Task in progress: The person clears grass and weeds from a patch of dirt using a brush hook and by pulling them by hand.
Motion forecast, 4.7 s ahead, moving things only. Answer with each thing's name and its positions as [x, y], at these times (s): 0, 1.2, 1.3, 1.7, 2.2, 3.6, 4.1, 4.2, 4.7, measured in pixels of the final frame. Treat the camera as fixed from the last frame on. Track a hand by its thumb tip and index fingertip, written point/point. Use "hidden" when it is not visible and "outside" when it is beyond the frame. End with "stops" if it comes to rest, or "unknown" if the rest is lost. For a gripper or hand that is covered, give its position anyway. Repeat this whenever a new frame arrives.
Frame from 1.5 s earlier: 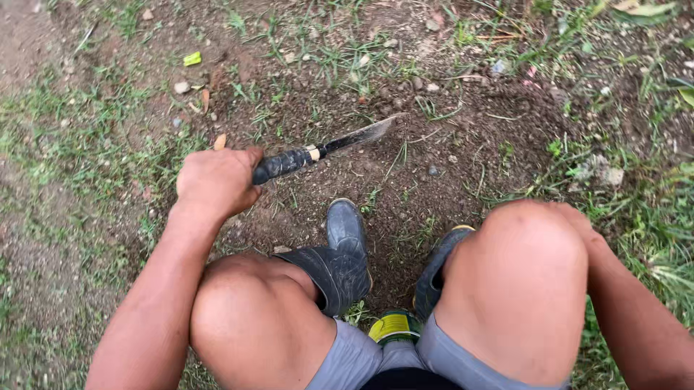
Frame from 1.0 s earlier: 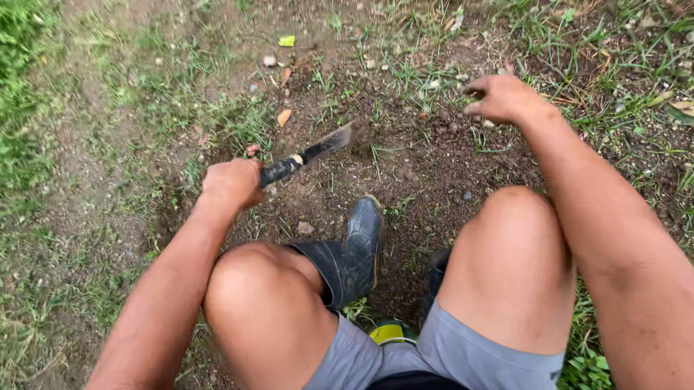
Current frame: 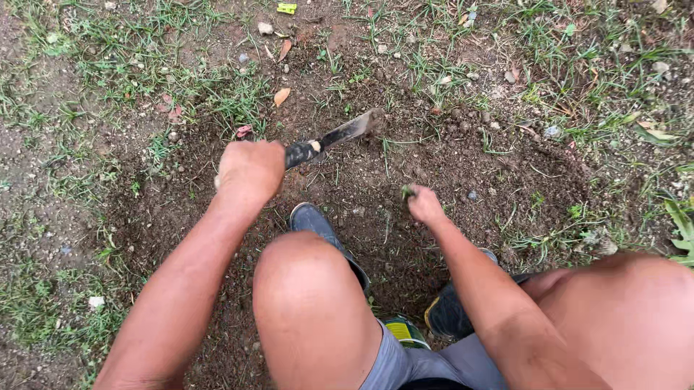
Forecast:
brush hook with black handle: [323, 142] [360, 155] [356, 157] [358, 151] [338, 175] [347, 181] [305, 201] [314, 184] [330, 157]
small bunch of grass and weeds: [408, 192] [446, 117] [447, 113] [440, 107] [475, 82] [422, 133] [416, 126] [400, 124] [388, 109]
left hand: [268, 175]/[268, 173] [315, 205]/[306, 190] [321, 203]/[313, 192] [333, 193]/[321, 180] [307, 225]/[303, 211] [311, 241]/[299, 222] [287, 252]/[278, 233] [289, 251]/[279, 235] [306, 234]/[294, 218]
right hand: [411, 204]/[406, 198] [451, 117]/[457, 113] [450, 112]/[456, 104] [447, 110]/[451, 104] [467, 87]/[467, 81] [420, 134]/[424, 123] [414, 131]/[414, 121] [405, 127]/[405, 115] [397, 118]/[398, 106]

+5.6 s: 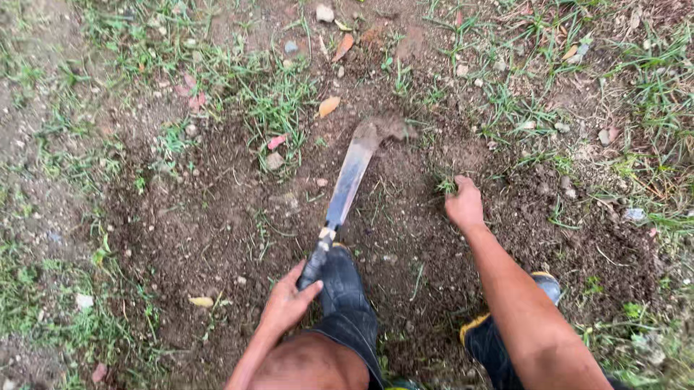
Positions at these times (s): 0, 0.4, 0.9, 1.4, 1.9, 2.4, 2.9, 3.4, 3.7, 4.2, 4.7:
brush hook with black handle: [338, 206] [339, 197] [326, 198] [332, 180] [330, 200] [344, 245] [366, 237] [300, 270] [282, 281] [224, 331] [199, 354]
small bunch of grass and weeds: [447, 186] [443, 179] [470, 175] [412, 92] [430, 141] [448, 188] [461, 173] [406, 202] [402, 228] [396, 267] [406, 248]
left hand: [323, 291]/[308, 269] [327, 271]/[316, 249] [315, 280]/[301, 257] [311, 271]/[296, 249] [309, 282]/[298, 254] [272, 324]/[275, 285] [313, 312]/[307, 278] [275, 372]/[270, 350] outside/[259, 382] outside [186, 389]/[149, 338]
right hand: [454, 200]/[460, 186] [446, 191]/[449, 178] [464, 181]/[467, 172] [419, 109]/[425, 90] [419, 215]/[426, 192] [452, 197]/[453, 191] [470, 186]/[472, 173] [421, 209]/[414, 199] [406, 257]/[399, 246] [404, 278]/[401, 258] [434, 255]/[429, 245]

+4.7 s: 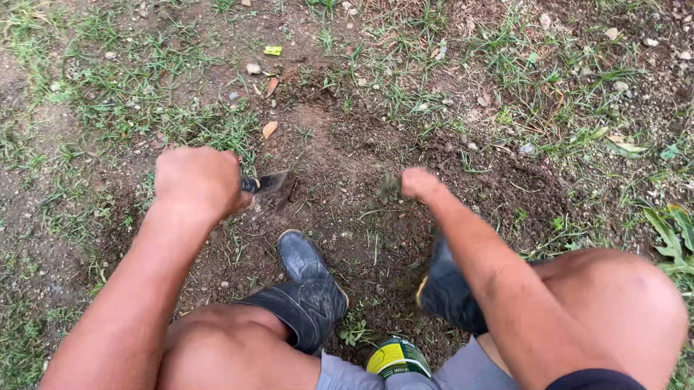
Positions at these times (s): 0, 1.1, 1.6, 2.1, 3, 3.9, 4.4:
brush hook with black handle: [252, 185] [365, 191] [383, 166] [379, 166] [392, 168] [370, 172] [395, 175]
small bunch of grass and weeds: [388, 187] [455, 163] [451, 129] [451, 129] [451, 129] hidden hidden
clump of weeds with soil: hidden hidden hidden hidden hidden [452, 109] [475, 136]
left hand: [248, 203]/[222, 179] [330, 242]/[322, 235] [365, 228]/[357, 224] [373, 213]/[364, 210] [389, 207]/[384, 207] [352, 231]/[345, 222] [362, 235]/[355, 230]
right hand: [409, 183]/[405, 180] [468, 167]/[466, 155] [457, 139]/[469, 118] [461, 140]/[462, 124] [464, 139]/[462, 130] [457, 127]/[455, 109] [472, 151]/[481, 146]

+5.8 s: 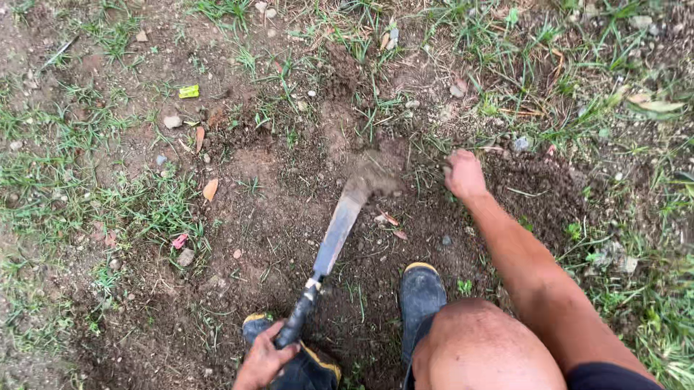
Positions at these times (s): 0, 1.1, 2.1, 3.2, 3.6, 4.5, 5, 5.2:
brush hook with black handle: [326, 256] [323, 243] [367, 249] [348, 248] [327, 252] [374, 259] [372, 251] [355, 272]
clump of weeds with soil: [442, 158] hidden [438, 140] [478, 171] [455, 263] [494, 199] [511, 198] [499, 207]
left hand: [306, 343]/[303, 323] [299, 335]/[295, 317] [353, 321]/[347, 300] [325, 335]/[322, 325] [267, 353]/[256, 319] [328, 332]/[321, 310] [318, 324]/[310, 294] [302, 340]/[300, 313]
right hand: [446, 166]/[450, 162] [436, 159]/[441, 128] [440, 140]/[445, 134] [462, 180]/[469, 167] [468, 263]/[459, 240] [490, 204]/[496, 198] [500, 205]/[512, 195] [500, 217]/[508, 202]

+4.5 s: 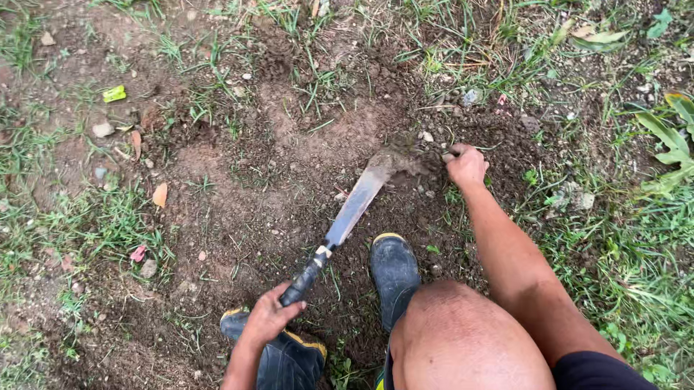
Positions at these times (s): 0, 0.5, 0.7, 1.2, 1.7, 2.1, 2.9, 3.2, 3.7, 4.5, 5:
brush hook with black handle: [339, 230] [336, 221] [322, 245] [361, 218] [370, 241] [390, 244] [378, 226] [392, 196] [392, 182] [402, 169] [436, 151]
clump of weeds with soil: [449, 155] [463, 151] [454, 162] hidden hidden hidden hidden hidden hidden hidden hidden
pink clothespin: [502, 99] [502, 99] [502, 99] [502, 99] [502, 99] [502, 99] [502, 99] [502, 99] [502, 99] [527, 94] [531, 92]
left hand: [301, 307]/[294, 287] [290, 300]/[280, 273] [275, 318]/[272, 293] [310, 293]/[299, 263] [314, 316]/[311, 291] [332, 312]/[328, 287] [348, 296]/[339, 277] [364, 265]/[356, 247] [369, 237]/[362, 215] [378, 226]/[367, 204] [418, 202]/[401, 180]
right hand: [445, 160]/[450, 154] [453, 159]/[464, 148] [456, 171]/[462, 156] [453, 201]/[469, 178] [544, 162]/[547, 140] [524, 281]/[518, 257] [509, 189]/[515, 160] [521, 125]/[525, 104] [500, 178]/[510, 155] [544, 91]/[551, 85] [530, 68]/[531, 51]

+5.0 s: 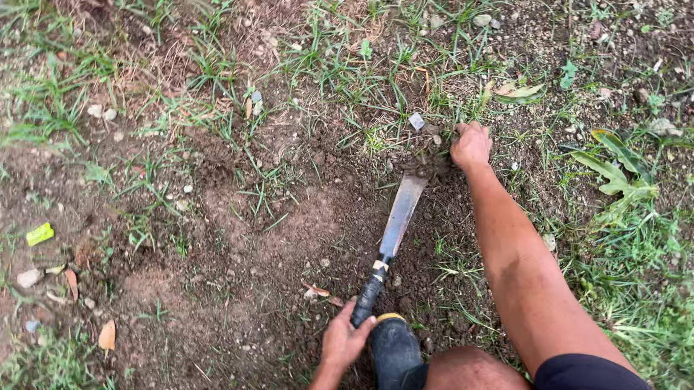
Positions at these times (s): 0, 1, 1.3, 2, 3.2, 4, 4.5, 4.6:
brush hook with black handle: [390, 241] [327, 286] [338, 264] [330, 307] [299, 330] [321, 305] [335, 263] [349, 258]
green grass tuft with roots: hidden hidden hidden hidden [402, 263] [428, 206] [431, 180] [438, 179]
left hand: [384, 301]/[362, 275] [328, 379]/[311, 356] [338, 365]/[319, 345] outside/[319, 377] outside [313, 370]/[307, 350] [323, 357]/[310, 337] [322, 352]/[310, 331]
right hand: [460, 137]/[456, 122] [419, 188]/[425, 175] [412, 175]/[419, 165] [376, 137]/[385, 104] [414, 257]/[404, 246] [428, 209]/[431, 195] [433, 192]/[440, 180] [436, 183]/[445, 171]

